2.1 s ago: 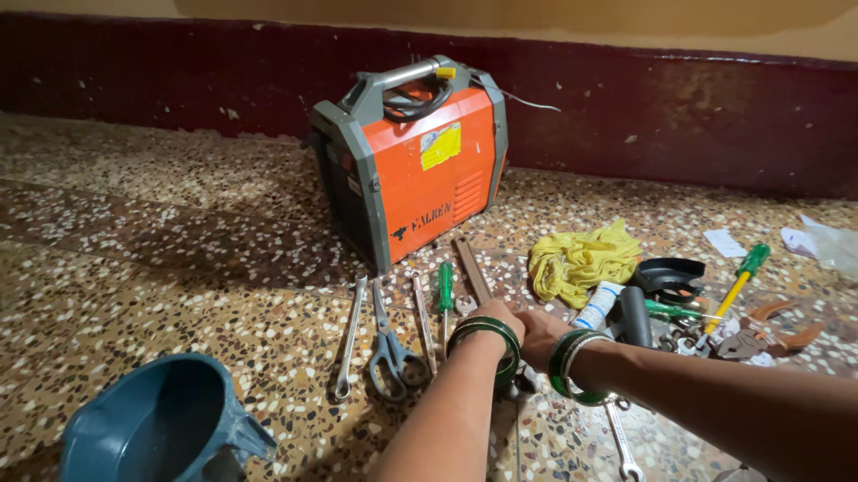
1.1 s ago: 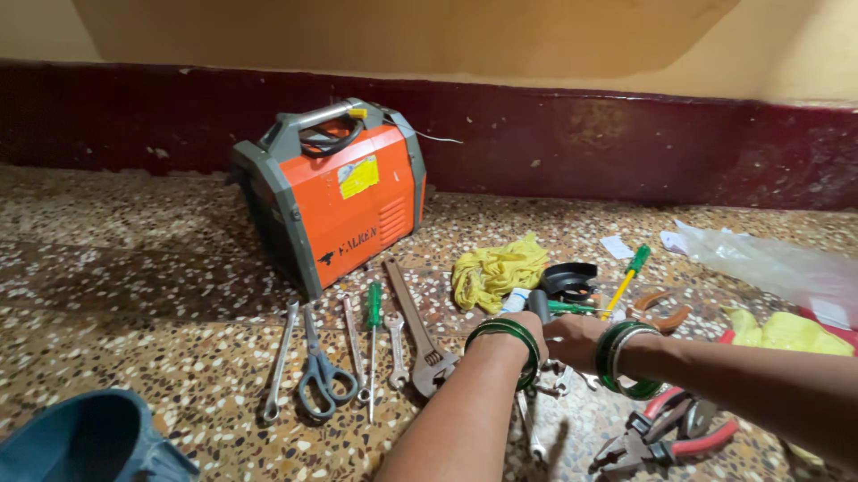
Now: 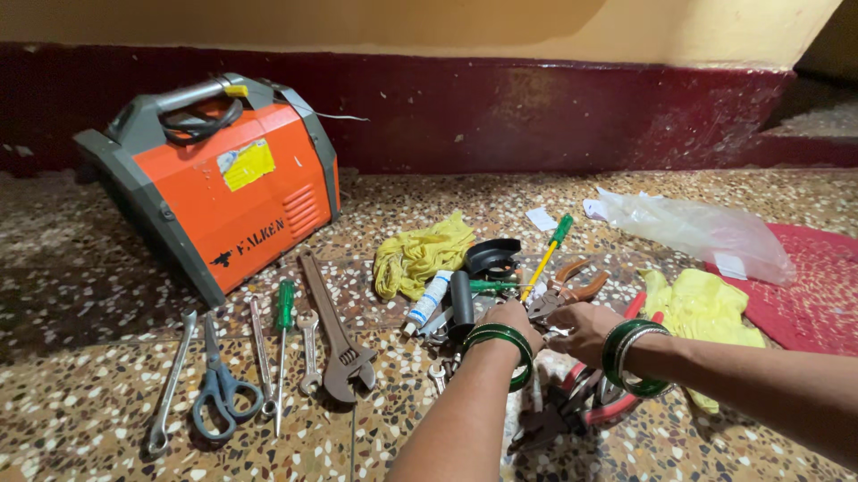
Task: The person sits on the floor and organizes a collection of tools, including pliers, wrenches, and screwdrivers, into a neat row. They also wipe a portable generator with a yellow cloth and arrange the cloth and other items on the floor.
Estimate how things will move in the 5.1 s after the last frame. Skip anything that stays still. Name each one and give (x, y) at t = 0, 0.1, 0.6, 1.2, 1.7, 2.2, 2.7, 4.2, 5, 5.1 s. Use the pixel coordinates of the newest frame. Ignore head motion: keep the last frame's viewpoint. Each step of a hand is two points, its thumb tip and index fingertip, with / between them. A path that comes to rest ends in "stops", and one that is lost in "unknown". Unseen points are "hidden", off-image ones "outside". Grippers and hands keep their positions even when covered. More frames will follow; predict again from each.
small silver wrench: hidden hidden hidden hidden hidden (443, 353) (325, 321) hidden (257, 336) (257, 336)
left hand: (537, 339)/(518, 320) (536, 338)/(517, 319) (530, 342)/(516, 327) (530, 336)/(522, 329) (511, 326)/(494, 314) (444, 316)/(438, 301) (313, 291)/(320, 283) (268, 331)/(238, 312) (350, 325)/(345, 275) (371, 322)/(370, 282)
right hand: (551, 343)/(551, 324) (549, 340)/(549, 324) (540, 340)/(524, 332) (530, 327)/(517, 328) (518, 346)/(508, 322) (445, 307)/(439, 300) (312, 278)/(315, 267) (277, 361)/(266, 338) (365, 331)/(362, 315) (382, 334)/(383, 316)

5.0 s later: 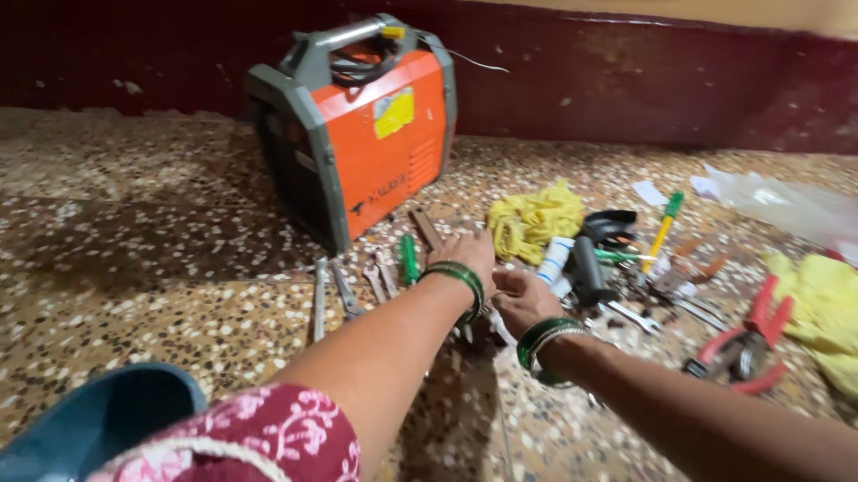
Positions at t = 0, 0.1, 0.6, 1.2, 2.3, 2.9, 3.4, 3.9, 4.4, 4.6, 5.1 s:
folded pale yellow cloth: (823, 308) (823, 308) (823, 308) (823, 308) outside outside outside stops
pliers with red and black handles: (719, 368) (719, 368) (719, 368) (719, 368) hidden (611, 361) (697, 342) (679, 353) (688, 297) (688, 282) (684, 306)
red-handled combination pliers: (761, 321) (761, 321) (761, 321) hidden (782, 307) (738, 308) (743, 292) (742, 292) (714, 324) (737, 323) (737, 326)
left hand: (487, 286)/(479, 236) (509, 286)/(503, 246) (615, 337)/(606, 296) (674, 341)/(673, 315) (774, 371)/(769, 354) (715, 349)/(733, 330) (677, 341)/(687, 305) (654, 366)/(632, 302) (675, 315)/(668, 289) (675, 302)/(675, 269) (656, 320)/(660, 283)
right hand: (494, 295)/(486, 279) (512, 299)/(507, 282) (629, 311)/(626, 303) (749, 356)/(729, 342) (812, 376)/(782, 312) outside (740, 344)/(705, 291) (725, 360)/(686, 299) (695, 314)/(681, 277) (687, 294)/(685, 280) (694, 334)/(685, 311)

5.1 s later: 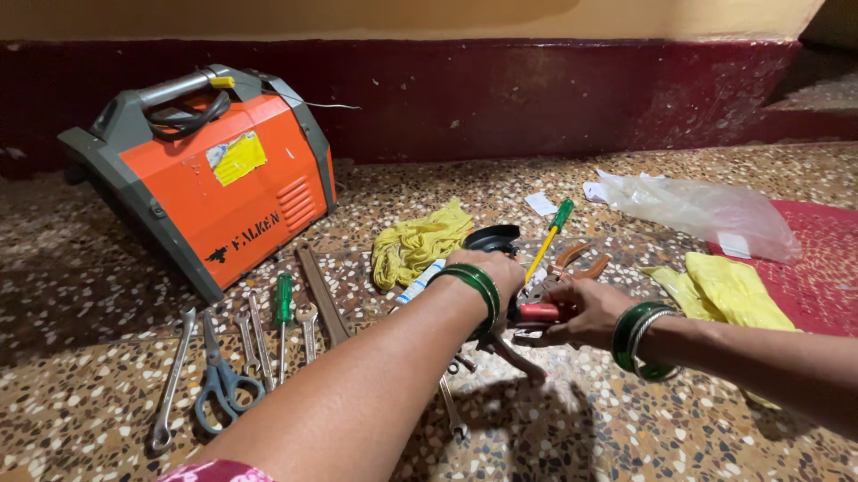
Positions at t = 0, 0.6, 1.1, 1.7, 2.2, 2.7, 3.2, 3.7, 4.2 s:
pliers with red and black handles: (530, 313) (500, 313) (524, 325) (482, 363) (509, 383) (617, 379) (638, 384) stops
left hand: (492, 332)/(501, 294) (552, 238)/(551, 197) (530, 253)/(514, 263) (468, 302)/(446, 290) (485, 331)/(474, 322) (611, 364)/(605, 350) (636, 354)/(615, 356) stops
right hand: (540, 340)/(537, 317) (538, 306)/(533, 290) (525, 307)/(520, 288) (464, 372)/(465, 319) (486, 392)/(482, 345) (604, 382)/(607, 376) (632, 380)/(627, 370) (632, 379)/(626, 373) (630, 373)/(623, 365)

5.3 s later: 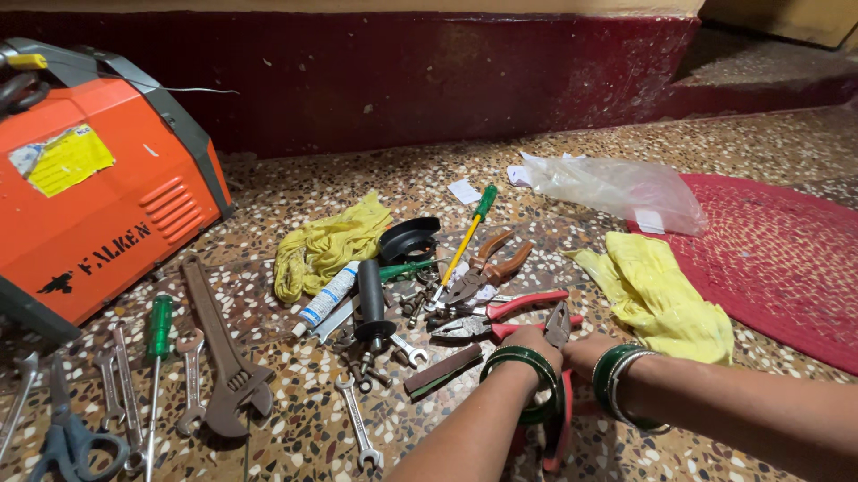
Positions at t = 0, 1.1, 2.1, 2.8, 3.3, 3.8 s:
pliers with red and black handles: (559, 371) (528, 386) stops
red-handled combination pliers: (493, 321) (491, 317) (469, 302) (452, 295) (435, 280) (452, 310)
left hand: (553, 356)/(541, 349) (460, 334)/(465, 321) (456, 335)/(440, 316) (451, 287)/(444, 279) (452, 269)/(445, 260) (437, 224)/(456, 240)
right hand: (560, 355)/(560, 364) (515, 340)/(491, 306) (493, 335)/(465, 296) (488, 311)/(462, 266) (452, 295)/(444, 257) (453, 280)/(458, 303)

